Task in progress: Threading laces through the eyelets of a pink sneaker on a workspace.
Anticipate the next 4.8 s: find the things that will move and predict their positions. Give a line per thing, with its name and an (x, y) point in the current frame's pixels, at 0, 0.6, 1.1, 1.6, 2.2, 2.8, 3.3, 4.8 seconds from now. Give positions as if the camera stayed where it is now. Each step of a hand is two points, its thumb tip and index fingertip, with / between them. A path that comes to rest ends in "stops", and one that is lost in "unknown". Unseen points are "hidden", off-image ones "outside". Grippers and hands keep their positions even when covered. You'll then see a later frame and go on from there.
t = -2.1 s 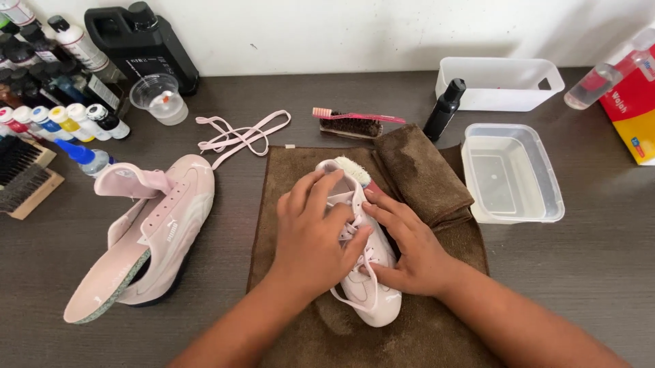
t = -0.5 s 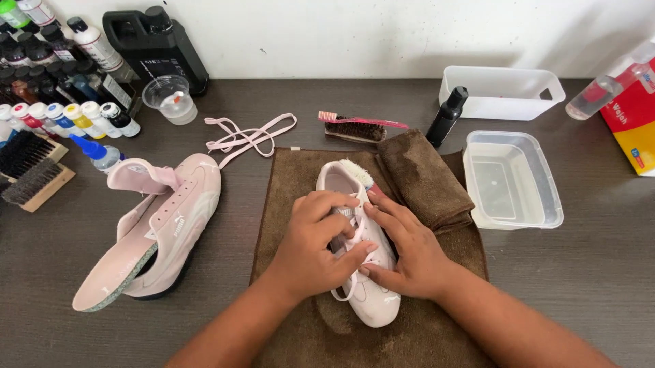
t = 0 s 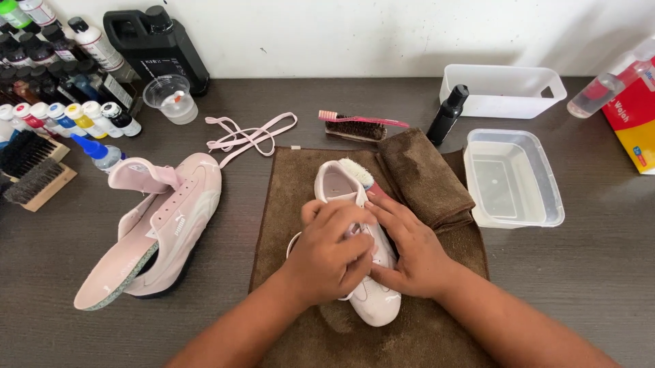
pink shoelace: (360, 237) (358, 250) (356, 252) (358, 251) (361, 258) (361, 252) (361, 252) (357, 247)
left hand: (371, 247)/(363, 251) (341, 234)/(348, 229) (346, 224)/(358, 214) (341, 223)/(356, 214) (347, 231)/(365, 220) (336, 219)/(353, 215) (342, 223)/(359, 214) (344, 220)/(362, 213)
right hand: (363, 269)/(367, 207) (372, 229)/(366, 228) (366, 245)/(379, 246) (384, 233)/(386, 222) (377, 277)/(383, 271) (397, 284)/(397, 282) (399, 244)/(394, 216) (369, 226)/(373, 213)

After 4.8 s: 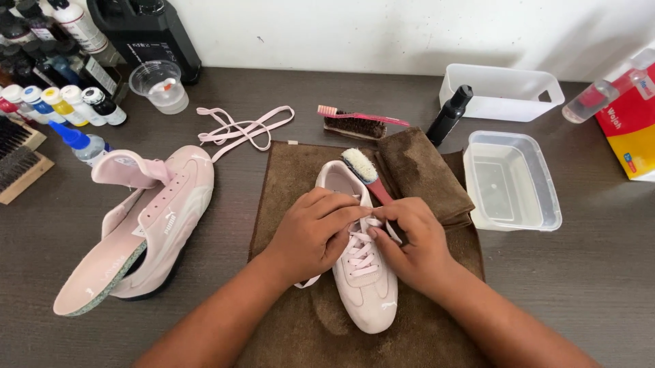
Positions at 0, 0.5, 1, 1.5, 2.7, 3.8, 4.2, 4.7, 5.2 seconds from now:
left hand: (349, 221)/(368, 214) (347, 218)/(368, 213) (340, 232)/(351, 224) (347, 241)/(345, 239) (338, 239)/(338, 243) (344, 244)/(344, 241) (339, 251)/(343, 254) (338, 247)/(340, 243) (336, 255)/(349, 243)
right hand: (372, 227)/(376, 214) (424, 207)/(416, 216) (373, 265)/(375, 239) (369, 268)/(370, 241) stops

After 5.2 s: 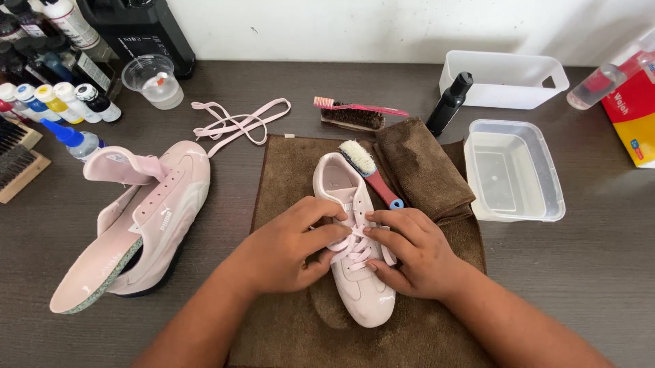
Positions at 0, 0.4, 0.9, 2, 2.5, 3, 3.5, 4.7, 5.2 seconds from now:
left hand: (332, 249)/(345, 236) (338, 241)/(342, 234) (316, 250)/(307, 255) (310, 270)/(304, 263) (341, 247)/(328, 250) (334, 244)/(317, 254) (327, 250)/(321, 252) (341, 255)/(319, 249) (324, 254)/(313, 255)

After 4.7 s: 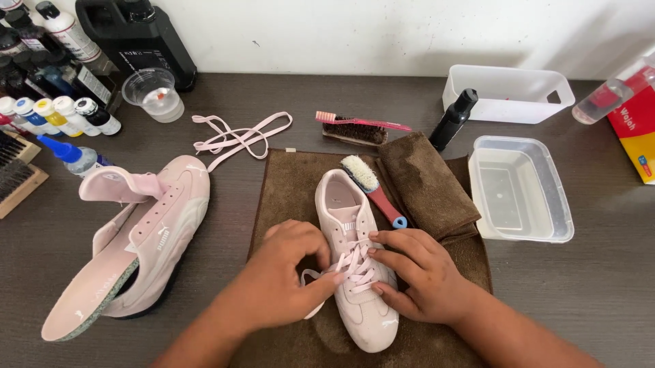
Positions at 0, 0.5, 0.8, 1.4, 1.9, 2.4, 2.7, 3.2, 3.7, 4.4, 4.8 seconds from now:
pink shoelace: (352, 268) (351, 267) (351, 266) (356, 269) (365, 272) (366, 268) (366, 271) (279, 262) (277, 261) (355, 267) (352, 270)
left hand: (342, 279)/(319, 272) (324, 277)/(313, 278) (312, 287)/(299, 287) (340, 265)/(338, 245) (370, 250)/(354, 257) (371, 251)/(357, 255) (365, 247)/(355, 254) (365, 255)/(359, 248) (365, 252)/(357, 248) (374, 265)/(357, 260) (364, 281)/(359, 283)

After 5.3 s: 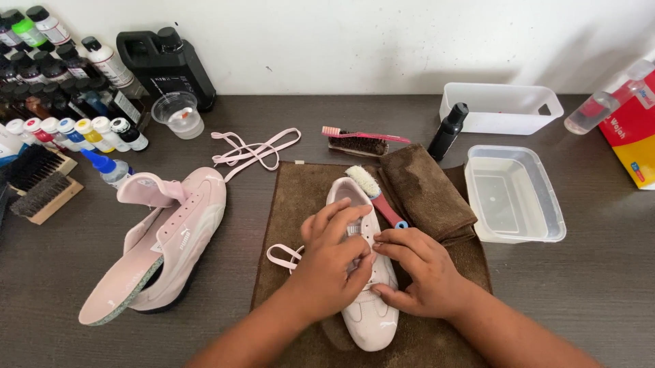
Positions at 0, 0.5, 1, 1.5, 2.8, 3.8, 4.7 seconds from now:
pink shoelace: (364, 268) (362, 261) (363, 267) (362, 267) (373, 282) (365, 269) (375, 273)
left hand: (370, 258)/(359, 265) (386, 270)/(363, 257) (375, 309)/(363, 313) (384, 270)/(363, 261) (367, 261)/(370, 258) (398, 341)/(395, 348) (357, 257)/(365, 244)
right hand: (372, 287)/(375, 248) (373, 284)/(376, 249) (374, 287)/(379, 248) (375, 282)/(375, 249) (375, 284)/(379, 250) (378, 284)/(375, 250) (409, 243)/(396, 238)

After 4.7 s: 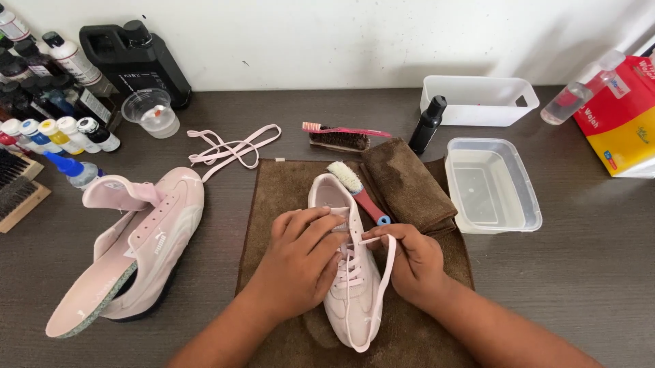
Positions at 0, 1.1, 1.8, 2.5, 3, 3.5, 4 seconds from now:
pink shoelace: (356, 270) (343, 271) stops
left hand: (337, 254)/(345, 241) (319, 265)/(333, 243) (319, 263)/(322, 253) (331, 263)/(332, 248) (322, 258)/(319, 255) stops
right hand: (390, 238)/(376, 233) (402, 286)/(371, 242) (354, 299)/(349, 255) (354, 287)/(350, 249) (354, 259)/(353, 247) (349, 255)/(355, 254) (348, 252)/(355, 251)

